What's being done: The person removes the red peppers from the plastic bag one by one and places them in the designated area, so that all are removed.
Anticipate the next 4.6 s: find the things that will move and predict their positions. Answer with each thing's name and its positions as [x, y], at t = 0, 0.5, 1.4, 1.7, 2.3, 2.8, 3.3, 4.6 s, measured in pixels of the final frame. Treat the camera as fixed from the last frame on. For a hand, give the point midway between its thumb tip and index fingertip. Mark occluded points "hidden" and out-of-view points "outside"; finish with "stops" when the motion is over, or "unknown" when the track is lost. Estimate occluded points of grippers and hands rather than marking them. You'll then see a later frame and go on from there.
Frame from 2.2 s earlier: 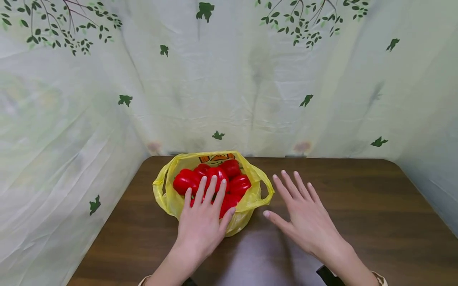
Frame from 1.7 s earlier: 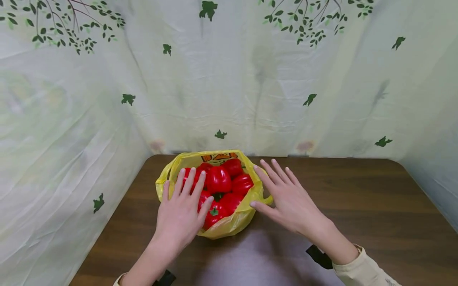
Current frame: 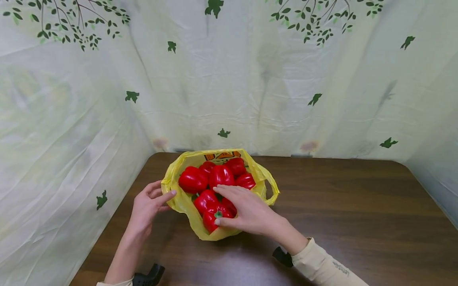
red bell pepper: [215, 218] [218, 225] [221, 230] [221, 228] [226, 219] [233, 210] [252, 205] [298, 173]
left hand: [164, 185] [175, 194] [168, 195] [164, 195] [163, 192] [160, 191] stops
right hand: [208, 206] [207, 215] [211, 231] [211, 230] [215, 220] [223, 211] [247, 205] [294, 170]

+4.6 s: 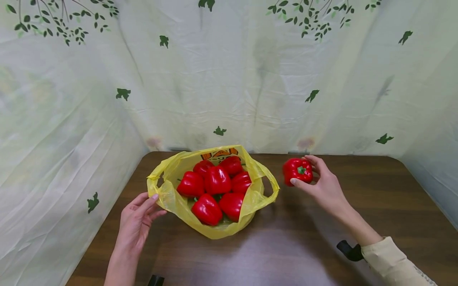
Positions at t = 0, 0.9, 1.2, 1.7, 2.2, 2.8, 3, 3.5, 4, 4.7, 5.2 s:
right hand: [292, 168] [292, 171] [292, 171] [295, 164] [284, 160] [249, 171] [237, 176] [217, 181] [209, 180] stops

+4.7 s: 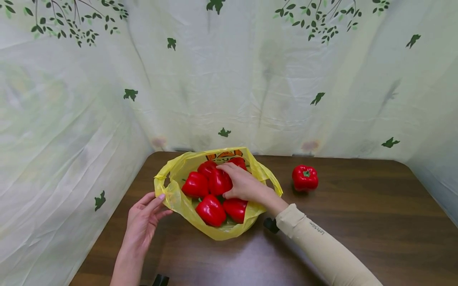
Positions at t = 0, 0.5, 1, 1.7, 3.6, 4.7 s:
red bell pepper: [220, 181] [220, 180] [228, 181] [251, 173] [341, 166] [334, 180]
right hand: [213, 181] [213, 180] [221, 179] [248, 170] [340, 159] [332, 170]

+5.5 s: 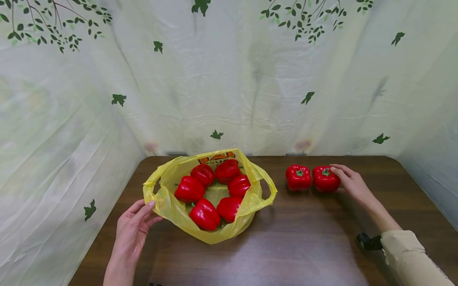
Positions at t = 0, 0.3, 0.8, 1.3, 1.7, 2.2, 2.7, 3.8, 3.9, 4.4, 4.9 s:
red bell pepper: [229, 209] [229, 209] [229, 209] [229, 209] [229, 209] [229, 209] [229, 209] [230, 208] [230, 208] [228, 208] [228, 200]
right hand: [325, 166] [322, 168] [317, 169] [322, 165] [317, 162] [287, 167] [254, 183] [223, 209] [224, 210] [223, 208] [224, 203]

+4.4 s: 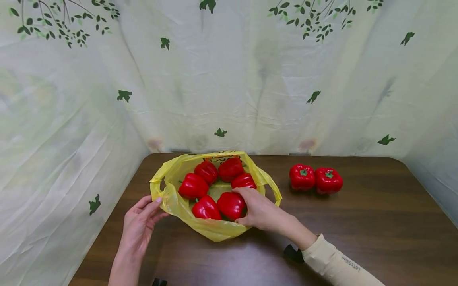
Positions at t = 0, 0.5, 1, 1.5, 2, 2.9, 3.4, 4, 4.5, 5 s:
red bell pepper: [231, 206] [232, 198] [234, 191] [244, 193] [260, 190] [299, 177] [318, 166] [344, 159] [363, 161] [361, 174]
right hand: [227, 206] [228, 201] [231, 194] [239, 194] [252, 192] [290, 176] [312, 168] [340, 161] [360, 161] [359, 172]

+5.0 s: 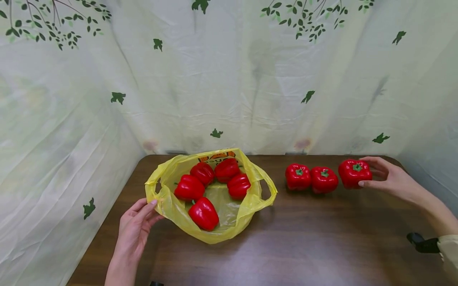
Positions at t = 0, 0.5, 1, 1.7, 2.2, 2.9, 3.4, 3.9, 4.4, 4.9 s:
red bell pepper: [355, 173] [351, 179] stops
right hand: [354, 171] [350, 177] [347, 178] [353, 174] [342, 171] [297, 176] [266, 186] [235, 191] [222, 185] [228, 185]

